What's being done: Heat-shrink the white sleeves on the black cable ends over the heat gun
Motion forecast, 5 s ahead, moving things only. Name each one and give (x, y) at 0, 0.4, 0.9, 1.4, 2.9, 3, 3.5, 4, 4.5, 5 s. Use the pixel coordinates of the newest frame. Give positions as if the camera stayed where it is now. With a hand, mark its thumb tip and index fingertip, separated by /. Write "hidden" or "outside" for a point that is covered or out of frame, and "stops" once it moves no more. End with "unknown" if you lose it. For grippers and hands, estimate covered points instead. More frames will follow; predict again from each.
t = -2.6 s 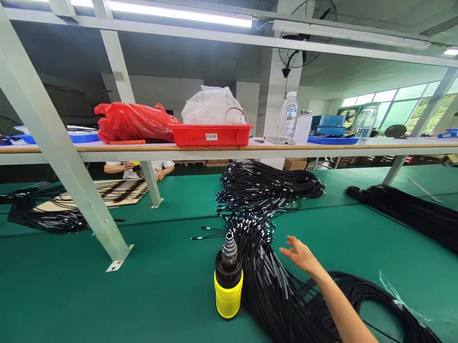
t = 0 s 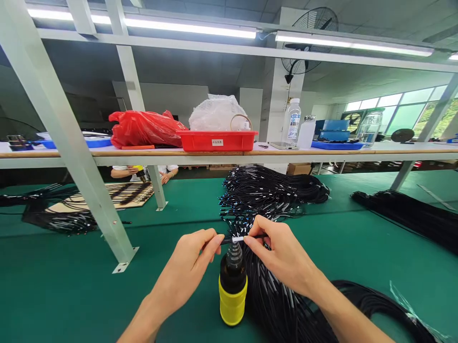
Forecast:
left hand: (224, 234)/(216, 259) (224, 233)/(215, 254) (225, 232)/(218, 248) (225, 234)/(219, 247) (223, 234)/(221, 250) (223, 235)/(223, 244) (221, 232)/(215, 252) (219, 234)/(215, 248) (221, 235)/(220, 237) (223, 235)/(217, 250)
right hand: (248, 237)/(255, 245) (246, 235)/(251, 243) (246, 236)/(249, 242) (247, 236)/(247, 246) (247, 233)/(245, 243) (247, 234)/(245, 242) (245, 235)/(245, 247) (244, 234)/(245, 246) (245, 234)/(248, 245) (246, 232)/(253, 253)

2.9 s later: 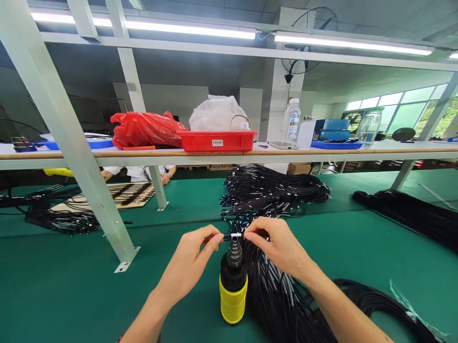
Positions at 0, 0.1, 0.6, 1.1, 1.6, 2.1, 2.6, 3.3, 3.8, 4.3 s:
left hand: (223, 233)/(221, 249) (223, 234)/(223, 243) (221, 230)/(215, 250) (219, 232)/(216, 247) (221, 234)/(221, 236) (223, 234)/(217, 248) (224, 235)/(222, 242) (224, 232)/(217, 254) (221, 231)/(218, 254) (223, 232)/(217, 249)
right hand: (247, 232)/(245, 242) (247, 233)/(245, 241) (245, 233)/(245, 245) (244, 233)/(245, 245) (245, 233)/(248, 244) (246, 231)/(253, 252) (244, 230)/(248, 245) (244, 228)/(252, 246) (244, 230)/(251, 244) (242, 231)/(248, 242)

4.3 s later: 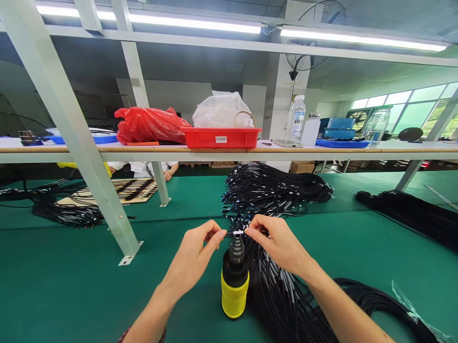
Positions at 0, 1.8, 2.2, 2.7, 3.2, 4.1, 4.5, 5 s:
black cable with white sleeve: hidden outside (191, 331) (239, 250) (238, 234) stops
left hand: (226, 228)/(220, 245) outside (160, 335)/(152, 342) (228, 249)/(228, 254) (223, 237)/(212, 249) (227, 225)/(214, 245) (227, 228)/(216, 245) (224, 223)/(217, 248)
right hand: (245, 227)/(251, 239) (289, 239)/(287, 235) (281, 246)/(274, 243) (253, 246)/(261, 259) (245, 231)/(256, 239) (246, 229)/(256, 235) (246, 230)/(256, 235) (248, 232)/(250, 243)

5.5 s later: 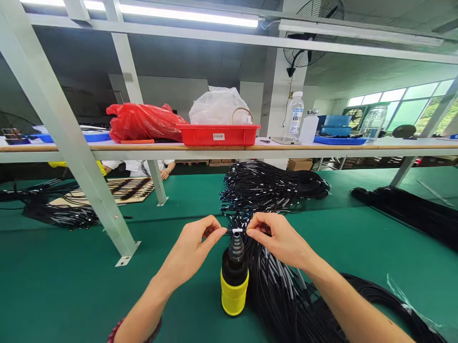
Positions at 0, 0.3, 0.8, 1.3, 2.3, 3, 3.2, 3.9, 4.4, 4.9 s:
left hand: (227, 226)/(219, 240) (227, 228)/(221, 236) (225, 224)/(220, 242) (226, 228)/(225, 234) (224, 229)/(220, 235) (221, 224)/(213, 248) (224, 226)/(217, 248) (225, 225)/(216, 248) (227, 226)/(223, 237) (227, 228)/(218, 250)
right hand: (249, 230)/(250, 239) (249, 230)/(248, 238) (250, 232)/(250, 241) (251, 232)/(250, 239) (249, 236)/(249, 243) (250, 233)/(246, 251) (250, 234)/(248, 249) (249, 236)/(247, 252) (248, 235)/(251, 243) (249, 239)/(249, 253)

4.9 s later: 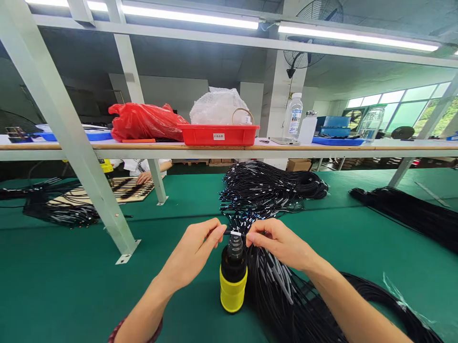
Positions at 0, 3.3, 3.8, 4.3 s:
right hand: (247, 235)/(247, 249) (366, 314)/(364, 315) (374, 318)/(370, 321) (368, 339)/outside

